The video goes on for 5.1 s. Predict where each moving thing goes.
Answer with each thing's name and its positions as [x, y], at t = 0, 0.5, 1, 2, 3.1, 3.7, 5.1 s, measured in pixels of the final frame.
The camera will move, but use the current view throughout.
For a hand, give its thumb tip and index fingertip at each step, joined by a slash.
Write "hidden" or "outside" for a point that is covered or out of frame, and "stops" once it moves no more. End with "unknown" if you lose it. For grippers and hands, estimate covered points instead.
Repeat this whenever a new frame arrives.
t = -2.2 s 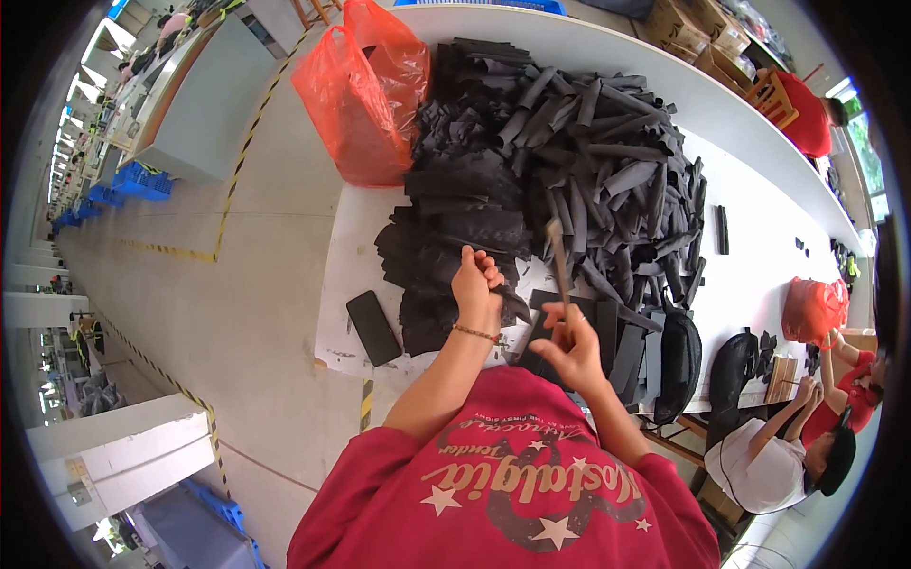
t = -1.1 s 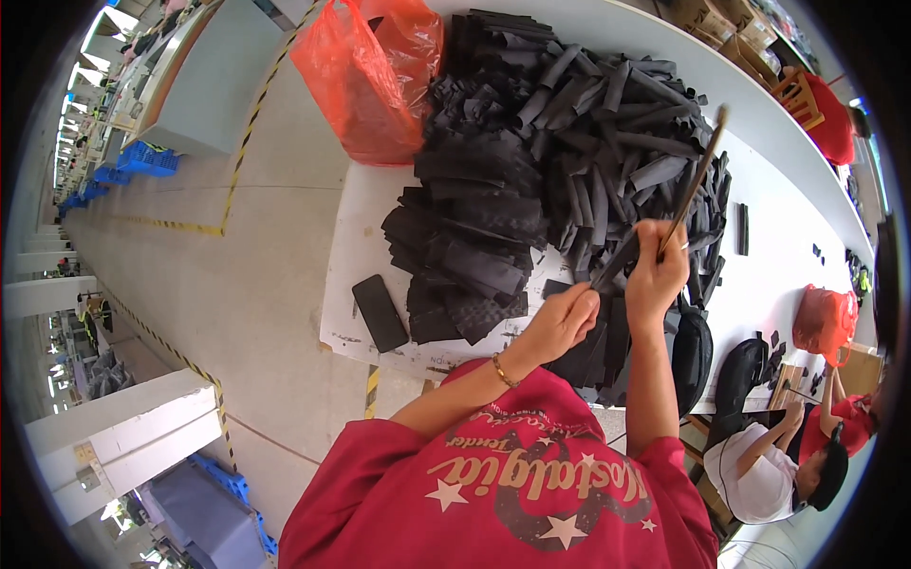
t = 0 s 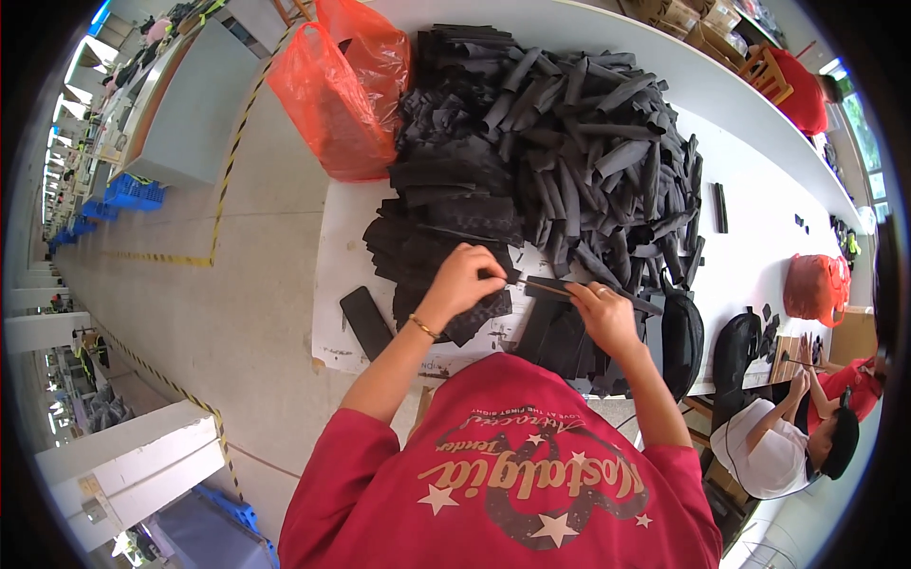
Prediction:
wooden turning stick: [544, 287] [483, 261] [520, 321] [549, 338] [584, 304] [544, 230] [553, 237]
black fabric sleeve: [491, 273] [478, 259] [481, 271] [489, 281] [501, 235] [488, 315] hidden
left hand: [502, 286]/[501, 279] [490, 261]/[501, 261] [473, 239]/[483, 244] [456, 222]/[486, 228] [467, 194]/[479, 203] [507, 236]/[525, 234] [477, 280]/[479, 256]
right hand: [574, 300]/[571, 288] [514, 303]/[509, 287] [542, 351]/[544, 348] [580, 377]/[579, 378] [576, 364]/[585, 355] [549, 295]/[548, 293] [594, 279]/[592, 275]

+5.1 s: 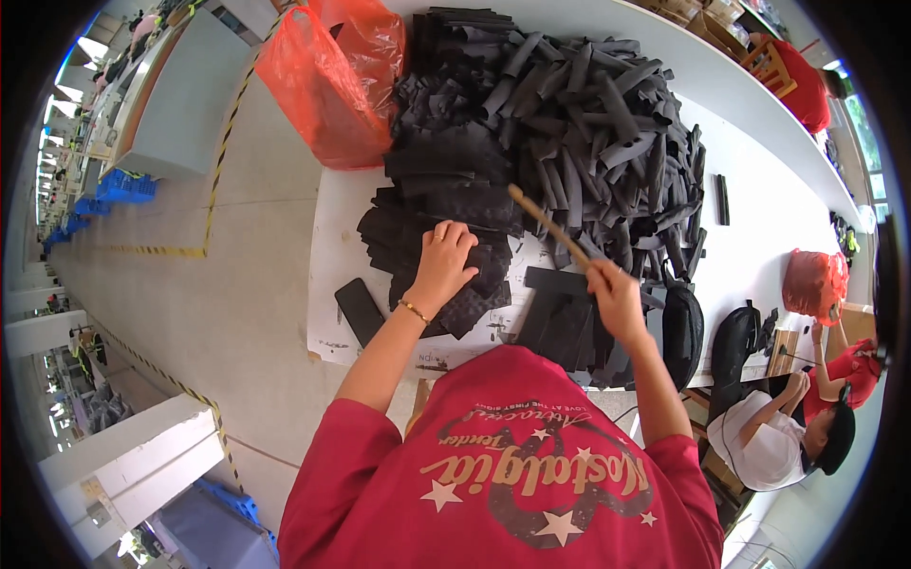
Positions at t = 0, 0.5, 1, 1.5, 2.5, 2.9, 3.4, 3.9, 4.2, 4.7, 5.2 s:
wooden turning stick: [552, 228] [545, 278] [541, 283] [539, 282] [475, 256] [504, 320] [510, 218] [635, 164] [787, 98] [527, 277] [478, 250]
black fabric sleeve: hidden hidden hidden [460, 245] [474, 259] [451, 265] [502, 267] [582, 266] [699, 95] hidden hidden
black fabric sleeve: hidden hidden hidden hidden hidden hidden hidden hidden hidden [439, 259] [480, 251]
left hand: [474, 271]/[475, 248] [459, 267]/[459, 261] [453, 255]/[454, 248] [460, 244]/[461, 236] [472, 248]/[483, 245] [432, 213]/[446, 218] [469, 221]/[481, 223] [570, 295]/[572, 305] [505, 309]/[503, 311] [442, 263]/[441, 260] [497, 271]/[493, 255]
right hand: [595, 272]/[592, 267] [580, 312]/[579, 307] [577, 318]/[577, 312] [579, 316]/[579, 309] [510, 303]/[508, 288] [537, 357]/[539, 356] [523, 281]/[527, 276] [608, 228]/[608, 233] [745, 107]/[732, 109] [578, 300]/[576, 289] [528, 289]/[519, 270]

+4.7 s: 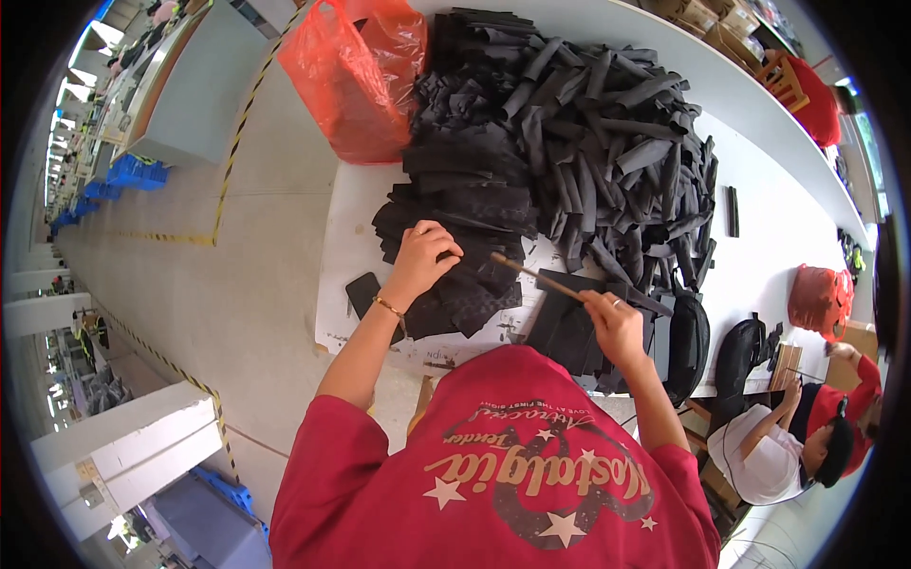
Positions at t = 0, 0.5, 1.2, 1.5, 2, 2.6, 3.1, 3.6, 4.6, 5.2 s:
wooden turning stick: [542, 279] [495, 249] [515, 313] [560, 352] [633, 274] [580, 228] [568, 231] [711, 186] [644, 199] [709, 184]
black fabric sleeve: [455, 256] [498, 250] [473, 264] [529, 309] [551, 286] [567, 268] [562, 270] [651, 212] [549, 289] [524, 279]
left hand: [457, 260]/[457, 257] [514, 271]/[512, 254] [462, 222]/[474, 226] [430, 202]/[451, 205] [492, 259]/[493, 261] [522, 279]/[524, 283] [551, 283]/[547, 256] [532, 331]/[528, 329] [558, 274]/[557, 271] [518, 270]/[518, 268]
right hand: [592, 305]/[590, 294] [542, 291]/[535, 272] [539, 340]/[539, 334] [585, 379]/[589, 377] [620, 322]/[627, 323] [580, 266]/[590, 271] [574, 274]/[582, 277] [677, 221]/[671, 231] [604, 260]/[597, 264] [647, 230]/[637, 238]

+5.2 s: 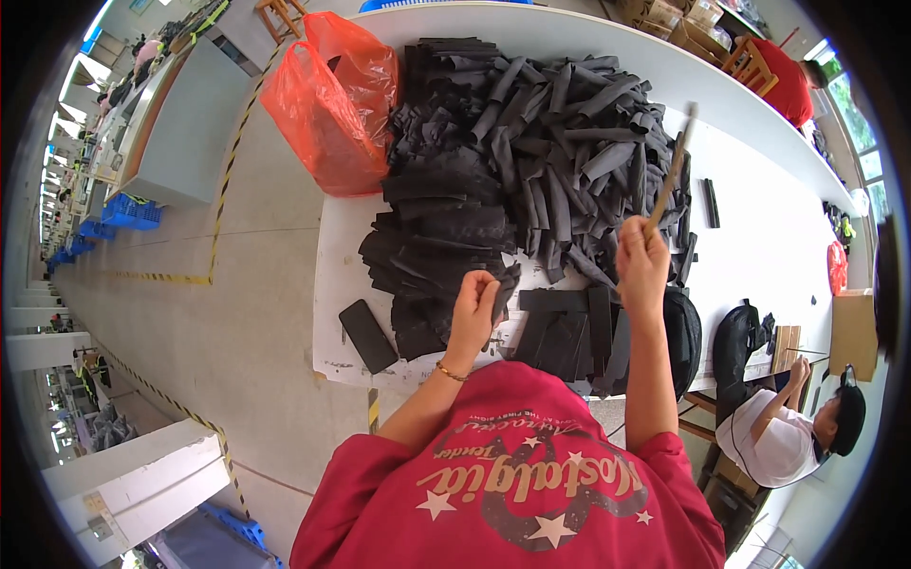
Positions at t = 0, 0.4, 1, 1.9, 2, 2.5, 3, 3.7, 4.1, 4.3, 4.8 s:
wooden turning stick: [670, 176] [580, 215] [599, 194] [462, 280] [465, 276] [519, 333] [522, 360] [581, 186] [626, 130] [541, 262] [479, 277]
black fabric sleeve: [504, 292] [526, 304] hidden hidden hidden hidden hidden hidden hidden hidden hidden
black fabric sleeve: hidden hidden [451, 267] [464, 283] [468, 281] [478, 290] [458, 298] [544, 281] hidden hidden hidden
black fabric sleeve: hidden hidden hidden hidden hidden hidden hidden hidden hidden [446, 279] [473, 275]
left hand: [498, 284]/[497, 282] [516, 287]/[522, 291] [452, 269]/[452, 264] [450, 262]/[462, 256] [452, 258]/[464, 257] [452, 248]/[468, 251] [415, 242]/[434, 249] [546, 298]/[548, 318] [465, 300]/[462, 290] [448, 288]/[444, 284] [490, 293]/[484, 284]
right hand: [614, 230]/[607, 239] [548, 264]/[551, 271] [632, 243]/[624, 233] [500, 312]/[498, 298] [499, 311]/[499, 303] [545, 360]/[546, 355] [559, 389]/[565, 387] [558, 249]/[557, 256] [647, 184]/[639, 191] [589, 284]/[588, 276] [523, 298]/[515, 281]

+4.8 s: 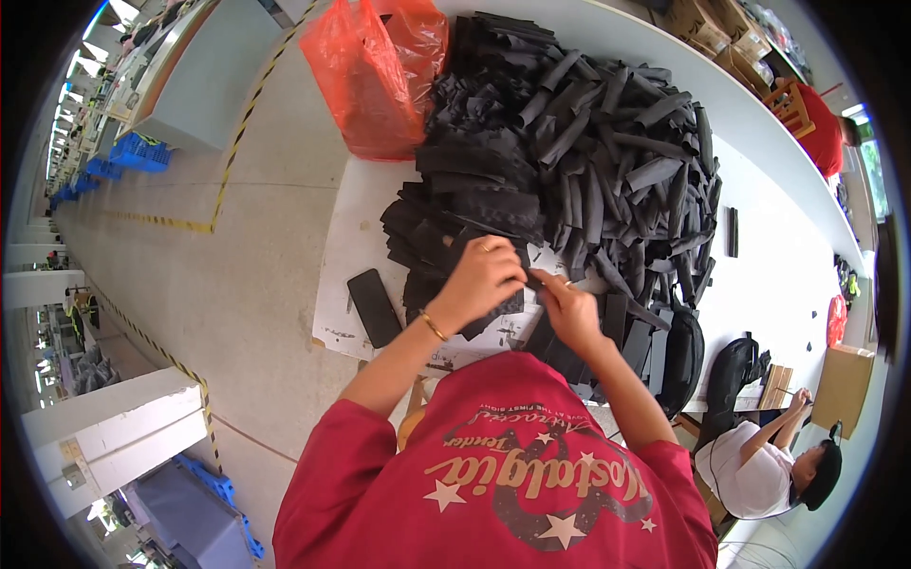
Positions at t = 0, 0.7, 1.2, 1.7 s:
wooden turning stick: [505, 265] [515, 308] [534, 323] [546, 296]
black fabric sleeve: [501, 262] [480, 261] [511, 282] [514, 290]
left hand: [516, 284]/[512, 274] [471, 227]/[481, 232] [491, 241]/[512, 254] [464, 233]/[481, 246]
right hand: [547, 294]/[542, 275] [531, 335]/[533, 333] [551, 356]/[554, 353] [549, 357]/[565, 333]

